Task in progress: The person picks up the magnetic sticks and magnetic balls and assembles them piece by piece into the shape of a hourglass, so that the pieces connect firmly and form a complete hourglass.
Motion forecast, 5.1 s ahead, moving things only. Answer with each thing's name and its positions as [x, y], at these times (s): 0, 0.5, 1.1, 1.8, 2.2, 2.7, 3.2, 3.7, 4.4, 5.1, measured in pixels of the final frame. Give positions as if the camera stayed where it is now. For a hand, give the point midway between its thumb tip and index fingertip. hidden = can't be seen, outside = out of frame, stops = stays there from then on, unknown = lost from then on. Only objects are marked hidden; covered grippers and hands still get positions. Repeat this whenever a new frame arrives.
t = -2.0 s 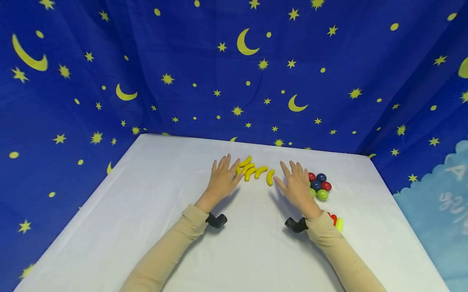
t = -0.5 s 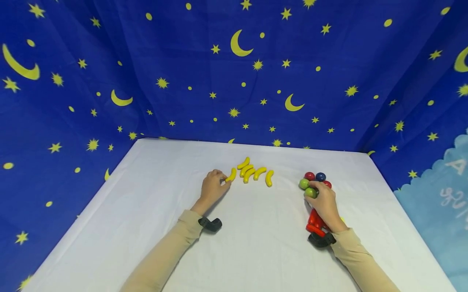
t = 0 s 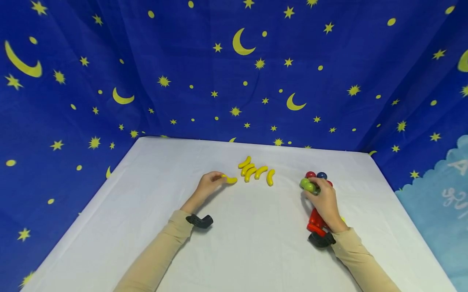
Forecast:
yellow curved magnetic stick: [230, 180] [234, 190] [244, 205] [238, 208] [238, 209] [236, 211] [238, 212] [239, 212] [240, 214] [240, 220]
yellow curved magnetic stick: [270, 177] [270, 177] [270, 177] [270, 177] [269, 179] [270, 179] [269, 185] [256, 191] [257, 193] [247, 193]
green magnetic ball: [310, 187] [290, 186] [259, 194] [252, 196] [248, 194] [246, 195] [245, 195] [246, 194] [243, 196] [239, 202]
left hand: [224, 178] [231, 182] [248, 192] [246, 195] [244, 194] [244, 194] [245, 195] [245, 194] [246, 197] [241, 194]
right hand: [305, 186] [286, 185] [257, 193] [258, 188] [270, 176] [269, 178] [267, 183] [253, 190] [253, 191] [295, 177]

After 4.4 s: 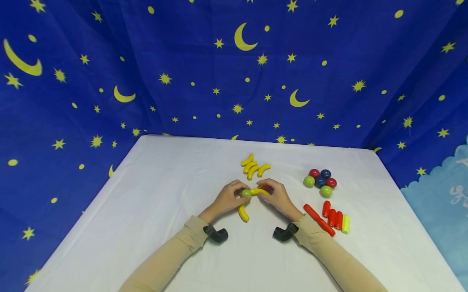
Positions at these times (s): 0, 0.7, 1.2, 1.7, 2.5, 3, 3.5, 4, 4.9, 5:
yellow curved magnetic stick: [243, 213] [243, 218] [243, 221] [245, 218] [249, 224] [248, 223] [250, 221] stops
yellow curved magnetic stick: [260, 191] [249, 191] [250, 194] [249, 190] [245, 193] [242, 192] [239, 191] stops
yellow curved magnetic stick: [263, 169] [263, 169] [263, 169] [263, 169] [263, 169] [262, 169] [263, 172] [265, 182] [258, 189] [258, 189]
green magnetic ball: [246, 194] [242, 200] [239, 205] [239, 203] [238, 210] [236, 210] stops
green magnetic ball: [309, 181] [309, 181] [303, 182] [273, 187] [256, 191] [253, 191] [249, 189] [246, 187] stops
left hand: [249, 195] [244, 192] [244, 194] [243, 192] [246, 193] [243, 193] [242, 190] [240, 188] [245, 186] [245, 186]
right hand: [256, 188] [298, 175] [300, 180] [270, 186] [253, 189] [264, 173] [264, 173] [267, 183] [260, 192] [261, 191]

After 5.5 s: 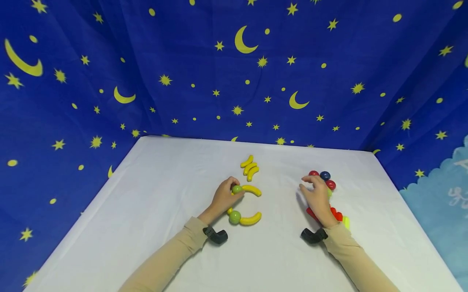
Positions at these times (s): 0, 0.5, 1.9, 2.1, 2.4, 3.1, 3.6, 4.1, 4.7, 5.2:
yellow curved magnetic stick: [252, 220] [253, 221] [253, 222] [252, 222] [252, 222] [266, 213] [270, 211] stops
yellow curved magnetic stick: [230, 210] [229, 214] [229, 214] [230, 214] [230, 214] [241, 211] stops
green magnetic ball: [235, 217] [237, 222] [238, 223] [239, 222] [239, 222] [253, 218] stops
green magnetic ball: [329, 192] [325, 193] [259, 195] [260, 195] [259, 195] [266, 195] stops
red magnetic stick: [311, 213] [311, 213] [311, 213] [311, 213] [311, 213] [311, 213] [311, 213] [311, 209] [311, 201] [278, 186]
right hand: [300, 182] [319, 190] [255, 205] [249, 219] [249, 222] [264, 212] [307, 208] [309, 208] [307, 200] [274, 186]

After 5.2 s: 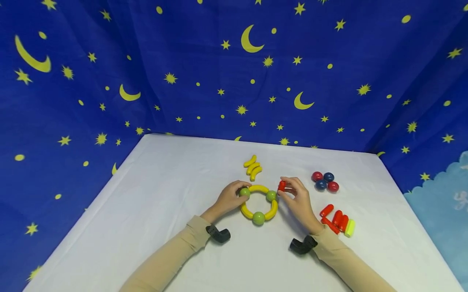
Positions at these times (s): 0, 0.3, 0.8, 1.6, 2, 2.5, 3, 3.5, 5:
yellow curved magnetic stick: [273, 211] [273, 211] [273, 211] [273, 211] [273, 211] [273, 211] [271, 213] [272, 198] [261, 188]
yellow curved magnetic stick: [246, 211] [246, 211] [246, 211] [246, 211] [246, 211] [246, 211] [244, 212] [257, 220] [277, 209]
yellow curved magnetic stick: [258, 188] [258, 188] [258, 188] [258, 188] [258, 188] [258, 188] [257, 189] [251, 192] [250, 210]
green magnetic ball: [258, 218] [258, 218] [258, 218] [258, 218] [258, 218] [258, 218] [259, 221] [273, 216] [273, 194]
green magnetic ball: [245, 193] [245, 192] [245, 192] [245, 192] [245, 192] [245, 192] [245, 199] [245, 208] [265, 217]
green magnetic ball: [271, 196] [271, 196] [271, 196] [271, 196] [271, 196] [271, 196] [269, 197] [263, 191] hidden
red magnetic stick: [282, 187] [276, 187] [275, 189] [275, 189] [275, 189] [275, 189] [273, 189] [265, 183] [249, 187]
red magnetic stick: [331, 225] [331, 225] [331, 225] [325, 225] [308, 218] [269, 209] [264, 211] [277, 206] [279, 183]
right hand: [278, 186] [272, 186] [292, 194] [321, 221] [304, 215] [264, 209] [259, 212] [272, 206] [275, 182]

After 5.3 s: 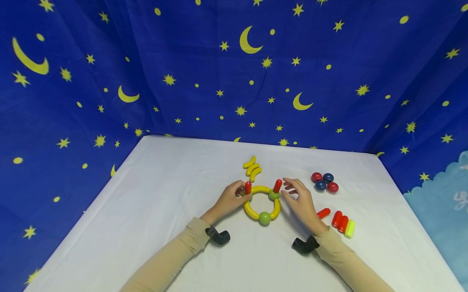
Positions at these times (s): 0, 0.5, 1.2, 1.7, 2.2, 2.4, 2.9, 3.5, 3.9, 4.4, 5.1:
red magnetic stick: [323, 213] [322, 214] [312, 203] [272, 203] [267, 211] stops
dark blue magnetic ball: [320, 186] [320, 186] [320, 186] [320, 186] [320, 186] [320, 186] [320, 186] [317, 188] [308, 181] [287, 174] [268, 200]
right hand: [282, 186] [318, 203] [308, 201] [269, 204] [263, 211] [272, 202] [309, 179] [314, 184] [304, 180] [284, 175] [265, 200]

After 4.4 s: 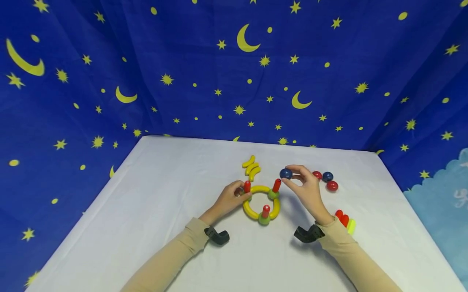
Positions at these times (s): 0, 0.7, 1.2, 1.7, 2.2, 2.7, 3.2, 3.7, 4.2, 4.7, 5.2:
yellow curved magnetic stick: [260, 189] [260, 189] [260, 189] [262, 188] [257, 192] [254, 191] [254, 202] [254, 213] stops
yellow curved magnetic stick: [276, 209] [276, 209] [276, 209] [278, 210] [280, 210] [270, 200] [261, 190] stops
yellow curved magnetic stick: [249, 211] [249, 211] [249, 211] [251, 213] [255, 218] [265, 217] [279, 215] stops
green magnetic ball: [273, 194] hidden hidden hidden hidden hidden [251, 194] [254, 199] [248, 199] stops
green magnetic ball: [264, 219] [264, 219] [264, 219] [267, 220] [272, 222] hidden hidden hidden hidden hidden [278, 196]
green magnetic ball: hidden hidden hidden hidden hidden [249, 204] [268, 219] stops
red magnetic stick: [247, 187] [247, 186] [247, 187] [251, 190] [255, 198] [259, 200] [271, 205] [273, 207] [271, 207] stops
red magnetic stick: [276, 186] [276, 186] [276, 186] [277, 184] [275, 184] [264, 178] [252, 186] [252, 190] [258, 195] stops
red magnetic stick: [265, 212] [265, 212] [265, 212] [267, 209] [269, 208] [275, 198] hidden hidden hidden hidden [275, 196]
dark blue magnetic ball: [286, 174] [267, 200] [267, 201] [267, 197] [266, 194] [269, 191] [273, 190] [274, 191] [270, 191] stops
left hand: [248, 194] [248, 193] [248, 193] [251, 194] [254, 202] [255, 206] [264, 214] [250, 191] [258, 196] [257, 196] [253, 195]
right hand: [283, 174] [264, 199] [263, 204] [265, 201] [265, 199] [272, 195] [276, 191] [276, 191] [273, 192] [275, 192] [325, 201]

